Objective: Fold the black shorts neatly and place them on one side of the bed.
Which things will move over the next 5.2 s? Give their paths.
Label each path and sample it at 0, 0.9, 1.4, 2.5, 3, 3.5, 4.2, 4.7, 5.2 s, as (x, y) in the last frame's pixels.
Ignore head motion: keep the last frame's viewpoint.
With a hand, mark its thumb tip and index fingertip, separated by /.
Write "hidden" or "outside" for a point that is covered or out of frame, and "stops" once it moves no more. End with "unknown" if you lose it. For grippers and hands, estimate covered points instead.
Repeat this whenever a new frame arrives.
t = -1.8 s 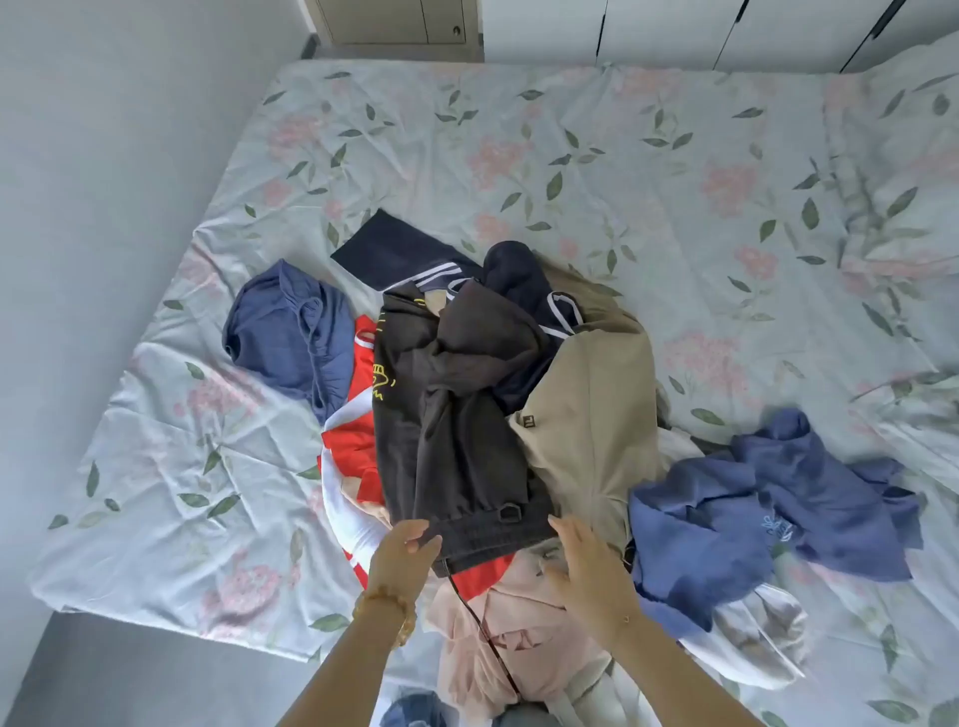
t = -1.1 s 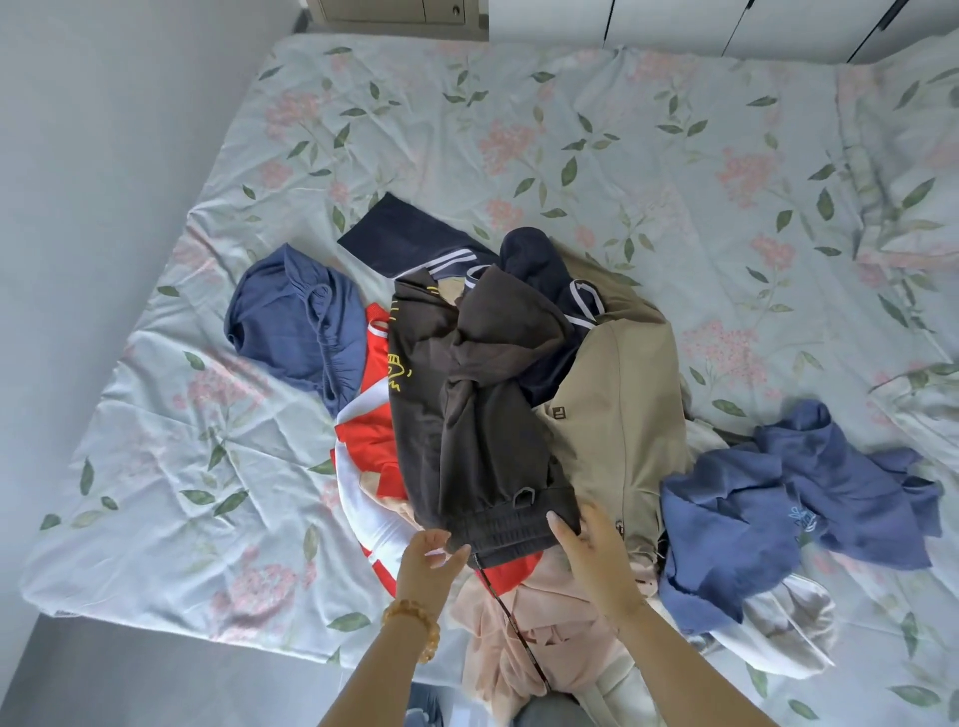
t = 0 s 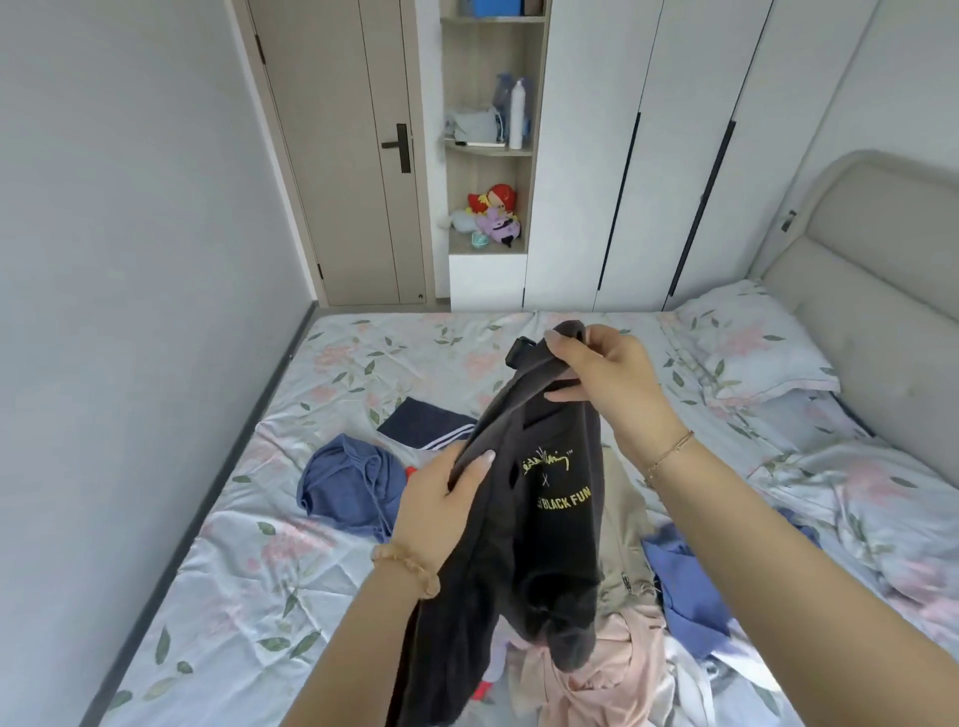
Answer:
black shorts with yellow print: (517, 510) (477, 510) (442, 474) (311, 499) (381, 497) (328, 498) (362, 514) (440, 409) (346, 491)
left hand: (487, 452)/(491, 457) (507, 378)/(508, 395) (433, 281)/(438, 297) (163, 466)/(160, 424) (260, 369)/(276, 365) (161, 403)/(156, 386) (211, 421)/(225, 416) (293, 298)/(310, 284) (197, 448)/(218, 451)
right hand: (550, 334)/(552, 358) (559, 285)/(556, 316) (508, 470)/(513, 458) (372, 343)/(349, 336) (403, 374)/(389, 354) (477, 404)/(470, 406) (464, 448)/(470, 447) (569, 354)/(559, 352) (320, 563)/(337, 562)

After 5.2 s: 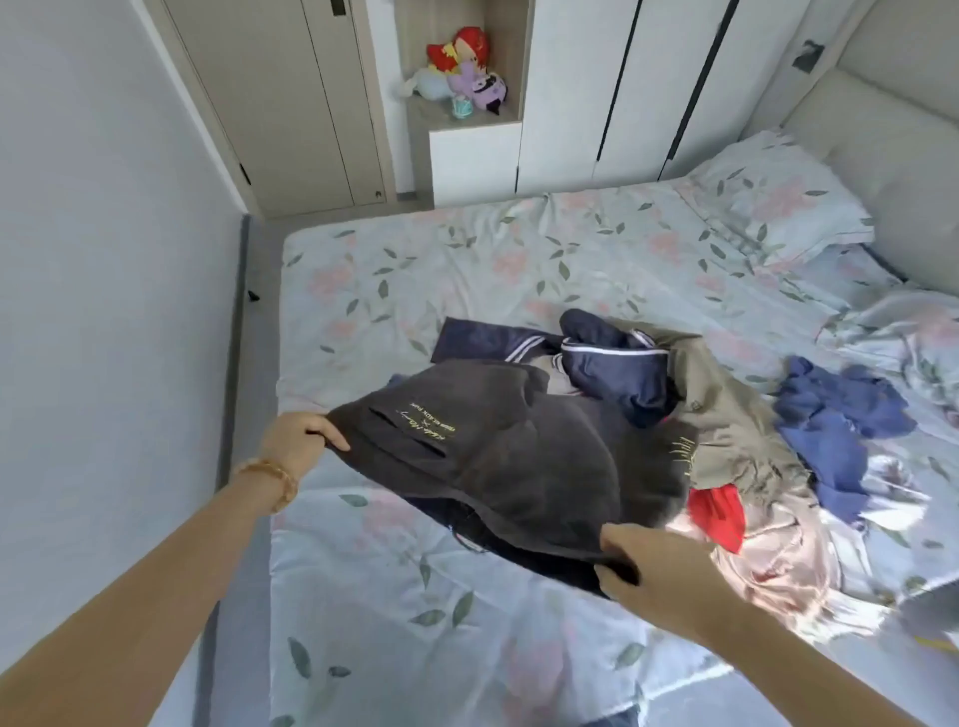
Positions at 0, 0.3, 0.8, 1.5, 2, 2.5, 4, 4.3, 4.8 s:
black shorts with yellow print: (517, 457) (452, 538) (429, 559) (438, 562) (436, 565) (431, 586) (428, 587) (428, 587) (419, 579)
left hand: (312, 449)/(347, 447) (269, 581)/(285, 573) (255, 603)/(251, 588) outside outside outside (311, 602)/(275, 579) (279, 570)/(242, 563) (264, 535)/(250, 541)
right hand: (599, 566)/(623, 560) (442, 726)/(452, 703) outside (573, 620)/(566, 618) (595, 563)/(591, 555) (616, 651)/(616, 655) (419, 569)/(416, 535) (381, 485)/(362, 474) (363, 468)/(371, 458)

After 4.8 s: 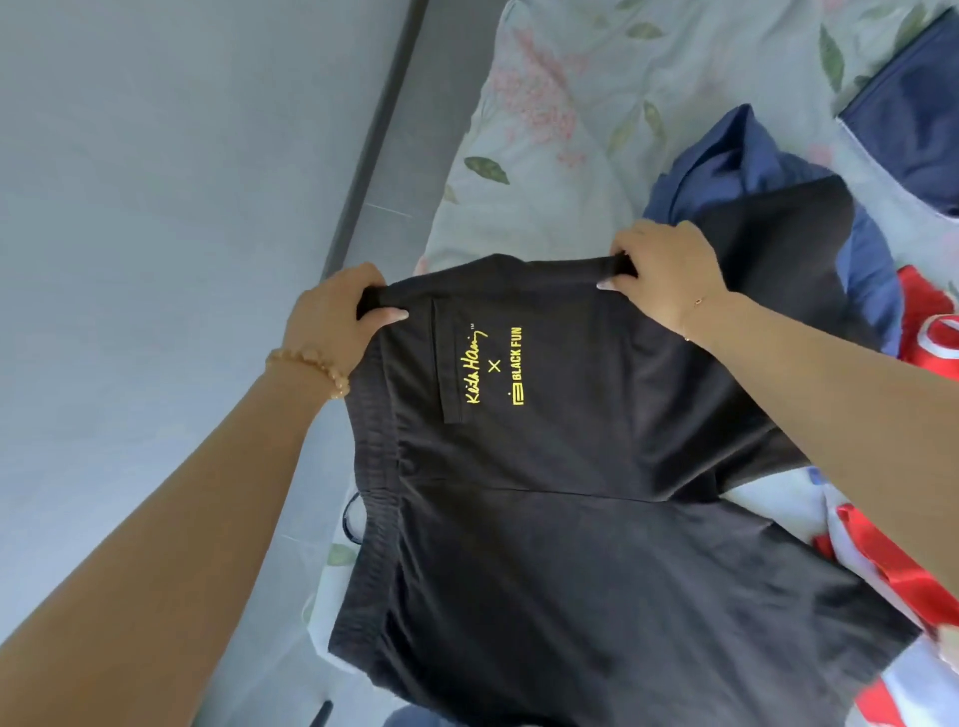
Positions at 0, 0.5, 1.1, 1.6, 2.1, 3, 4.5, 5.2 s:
black shorts with yellow print: (584, 480) (598, 577) (594, 578) (597, 579) (588, 592) (590, 596) (580, 592) (555, 590)
left hand: (402, 305)/(378, 298) (372, 495)/(394, 485) (348, 688)/(375, 691) (378, 650)/(371, 652) (352, 693)/(332, 648) (372, 581)/(334, 532) (489, 617)/(492, 549) (722, 675)/(741, 617)
right hand: (601, 272)/(621, 260) (748, 533)/(716, 501) outside (603, 716)/outside outside (484, 696)/(526, 627) (646, 688)/(695, 651) outside

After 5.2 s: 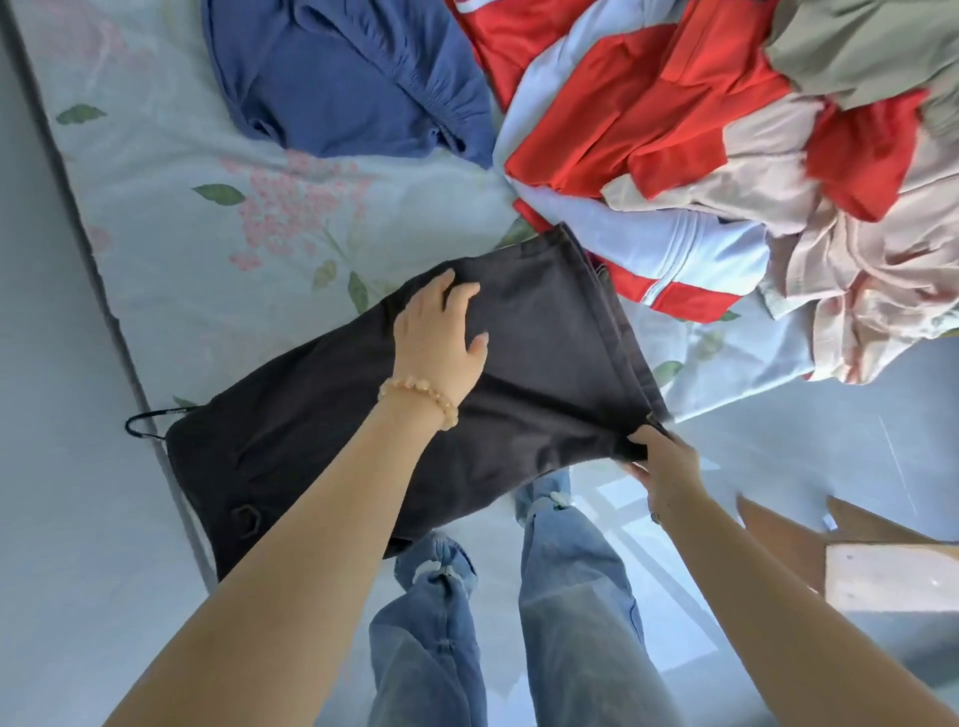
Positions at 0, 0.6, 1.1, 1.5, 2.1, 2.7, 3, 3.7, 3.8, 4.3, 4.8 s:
black shorts with yellow print: (435, 412) (462, 395) (436, 400) (454, 374) (447, 373) (451, 389) (425, 416) (423, 428) (427, 424) (418, 428) (432, 425)
left hand: (482, 330)/(469, 282) (532, 387)/(531, 374) (524, 385)/(518, 374) (543, 225)/(525, 222) (449, 237)/(430, 239) (470, 294)/(460, 278) (484, 393)/(497, 366) (313, 520)/(292, 563) (263, 520)/(276, 549) (215, 546)/(239, 538) (390, 441)/(329, 419)
right hand: (628, 441)/(626, 428) (645, 285)/(619, 266) (564, 263)/(555, 260) (611, 179)/(577, 178) (568, 209)/(565, 187) (608, 239)/(593, 230) (657, 351)/(621, 330) (613, 385)/(627, 385) (616, 390)/(626, 385) (634, 397)/(634, 396) (605, 325)/(604, 347)

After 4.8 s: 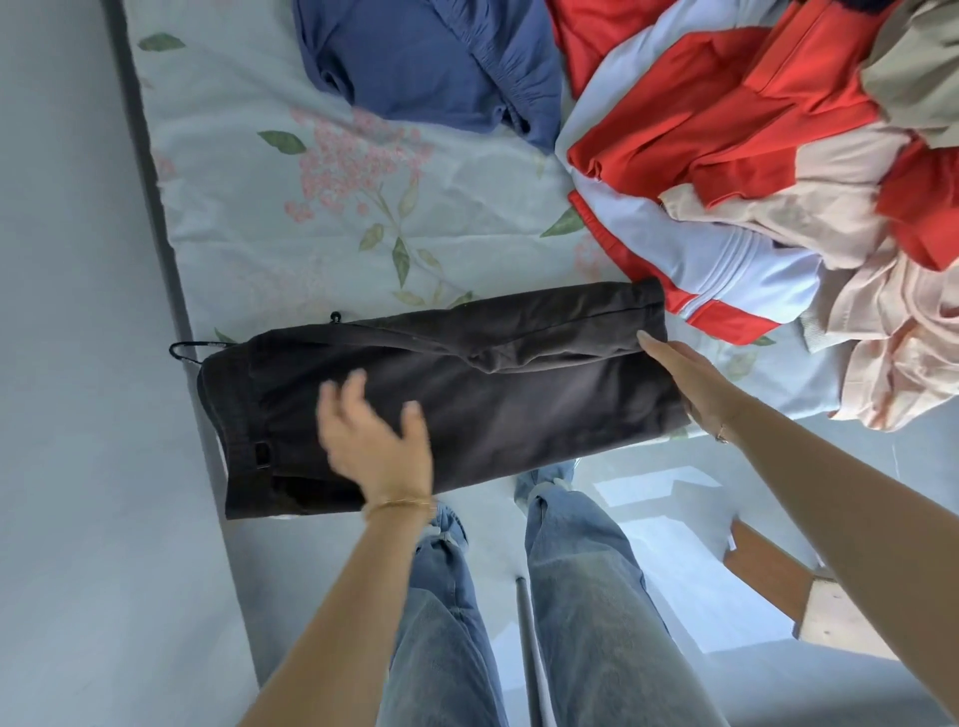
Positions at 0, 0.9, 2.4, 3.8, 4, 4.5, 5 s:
black shorts with yellow print: (450, 397) (362, 409) (314, 426) (299, 376) stops
left hand: (410, 406)/(356, 377) (323, 406)/(340, 389) (214, 452)/(205, 436) (274, 341)/(254, 294) (274, 332)/(251, 284) (379, 349)/(352, 297) (712, 277)/(681, 207)
right hand: (635, 330)/(630, 350) (443, 367)/(461, 318) (253, 376)/(269, 343) (304, 322)/(308, 264) (307, 313)/(313, 258) (454, 333)/(461, 270) (793, 291)/(823, 223)

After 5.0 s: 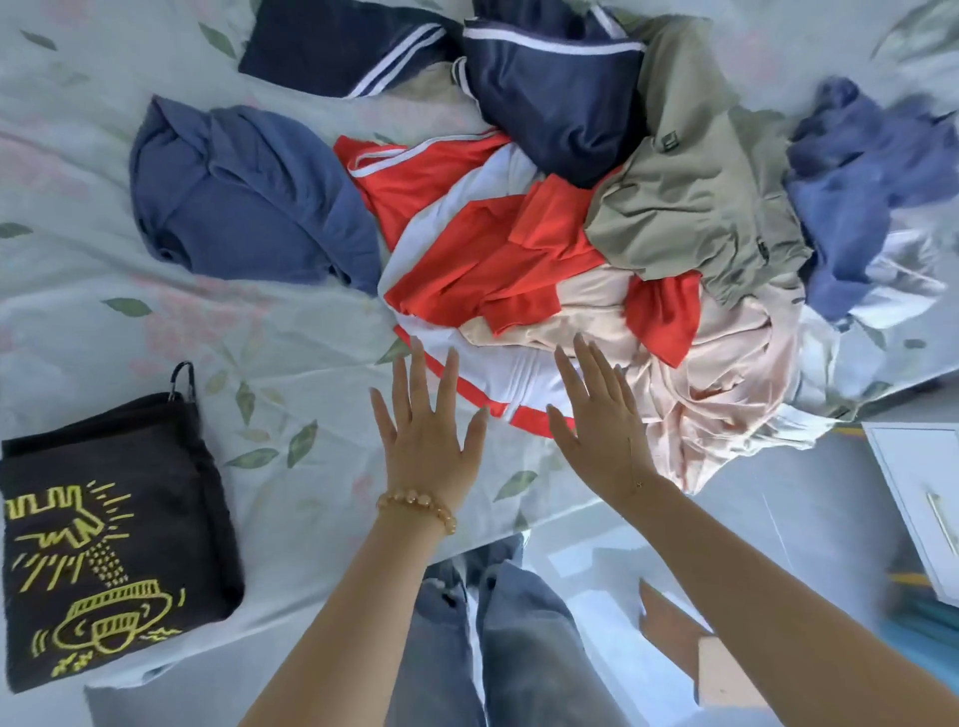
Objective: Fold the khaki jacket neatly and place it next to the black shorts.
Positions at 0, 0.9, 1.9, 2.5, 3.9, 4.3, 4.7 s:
khaki jacket: (697, 180) (697, 180) (772, 93) hidden hidden outside outside
left hand: (480, 405)/(448, 352) (726, 288)/(716, 224) outside unknown
right hand: (554, 406)/(564, 351) (771, 315)/(776, 267) outside unknown

